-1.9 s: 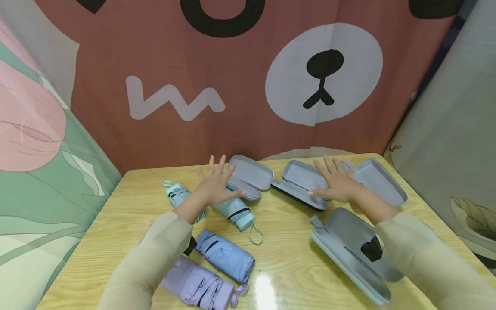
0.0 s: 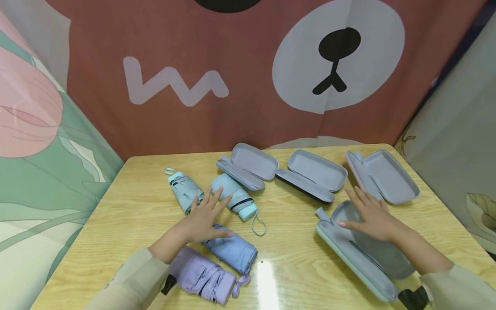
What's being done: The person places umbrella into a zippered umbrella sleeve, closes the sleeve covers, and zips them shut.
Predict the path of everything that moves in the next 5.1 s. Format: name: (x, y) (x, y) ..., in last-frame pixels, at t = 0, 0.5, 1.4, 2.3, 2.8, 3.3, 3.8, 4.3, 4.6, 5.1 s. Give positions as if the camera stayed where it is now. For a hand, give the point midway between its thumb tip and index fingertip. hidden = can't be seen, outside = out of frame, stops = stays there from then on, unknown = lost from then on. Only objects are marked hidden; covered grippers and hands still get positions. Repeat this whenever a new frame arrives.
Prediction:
periwinkle blue folded umbrella: (229, 248) (229, 248) (229, 248) (229, 248) (229, 248) (230, 245) (234, 237) (244, 231) (246, 229) (250, 226)
mint green zippered umbrella case: (364, 250) (364, 250) (364, 250) (367, 249) (363, 249) (351, 246) (344, 246) (335, 244) (332, 244) (326, 241)
left hand: (234, 214) (230, 225) (221, 238) (223, 240) (221, 239) (221, 237) (226, 229) (235, 224) (237, 223) (243, 219)
right hand: (347, 204) (354, 209) (371, 211) (383, 219) (378, 222) (368, 220) (362, 219) (351, 216) (346, 215) (340, 212)

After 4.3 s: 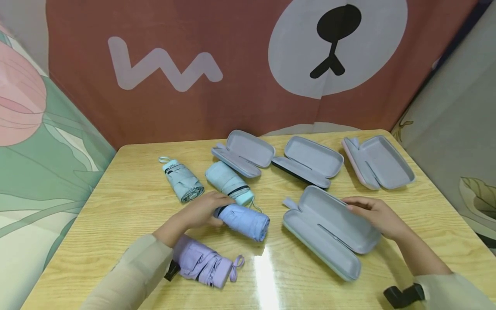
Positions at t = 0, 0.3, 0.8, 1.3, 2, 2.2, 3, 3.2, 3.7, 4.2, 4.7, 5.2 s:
periwinkle blue folded umbrella: (240, 220) (242, 218) (247, 215) (254, 210) (272, 211) (277, 214) (291, 225) (293, 226) (297, 231) (303, 237) (306, 241) (304, 241)
mint green zippered umbrella case: (330, 231) (327, 231) (322, 228) (319, 226) (313, 224) stops
left hand: (232, 213) (233, 212) (239, 208) (243, 202) (261, 202) (267, 204) (281, 212) (282, 213) (287, 218) (292, 223) stops
right hand: (347, 203) (342, 203) (336, 200) (333, 198) (327, 196) (327, 196) (326, 195) stops

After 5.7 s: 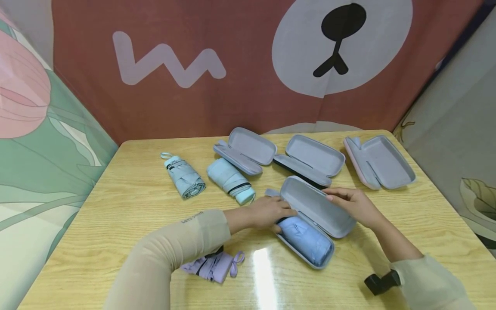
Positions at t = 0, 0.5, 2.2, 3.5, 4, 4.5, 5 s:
periwinkle blue folded umbrella: (303, 239) (302, 238) (294, 236) (294, 236) (294, 236) (294, 236) (292, 242)
mint green zippered umbrella case: (311, 220) (310, 221) (305, 223) (300, 226) stops
left hand: (293, 223) (292, 223) (282, 187) (274, 197) (273, 201) (273, 204) (273, 207)
right hand: (327, 194) (335, 199) (334, 211) (324, 216) (322, 220) (324, 225) (320, 225)

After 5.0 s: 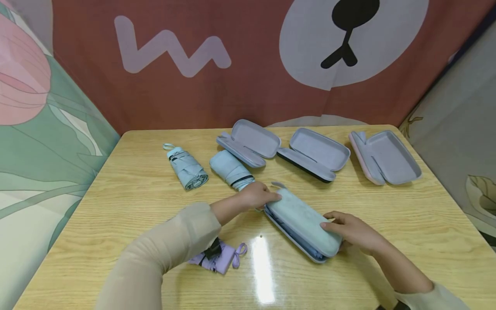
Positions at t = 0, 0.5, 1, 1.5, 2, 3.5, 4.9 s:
mint green zippered umbrella case: (302, 224) (301, 216) (299, 211) (299, 212) (301, 213) (303, 214) (296, 200)
left hand: (277, 201) (276, 198) (272, 198) (276, 195) (287, 197) (293, 205) (287, 198)
right hand: (324, 220) (323, 211) (321, 208) (318, 208) (318, 199) (321, 205) (334, 205)

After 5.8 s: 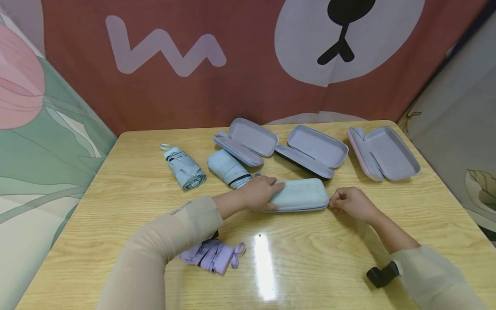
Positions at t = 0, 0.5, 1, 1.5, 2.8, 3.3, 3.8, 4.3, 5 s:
mint green zippered umbrella case: (293, 195) (292, 199) (292, 200) (291, 200) (285, 202) (280, 202) (280, 201) (281, 200) (286, 201)
left hand: (284, 197) (283, 206) (280, 210) (286, 205) (285, 205) (283, 209) (284, 208) (286, 208) (292, 209)
right hand: (333, 205) (329, 194) (327, 192) (326, 194) (313, 197) (304, 188) (305, 201) (305, 219) (313, 214)

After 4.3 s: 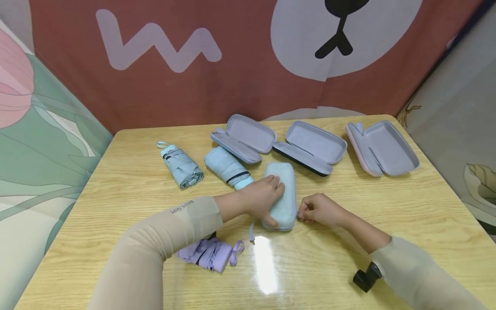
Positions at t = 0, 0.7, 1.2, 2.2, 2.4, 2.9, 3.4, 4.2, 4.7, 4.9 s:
mint green zippered umbrella case: (279, 197) (284, 198) (292, 201) (294, 204) (294, 204) (292, 203) (289, 205) (284, 210) (281, 214) (280, 214)
left hand: (284, 206) (290, 207) (290, 202) (289, 200) (288, 201) (287, 200) (284, 206) (281, 212) (276, 218) (275, 217)
right hand: (303, 216) (311, 211) (320, 202) (324, 203) (326, 204) (332, 212) (328, 224) (319, 235) (316, 239) (316, 240)

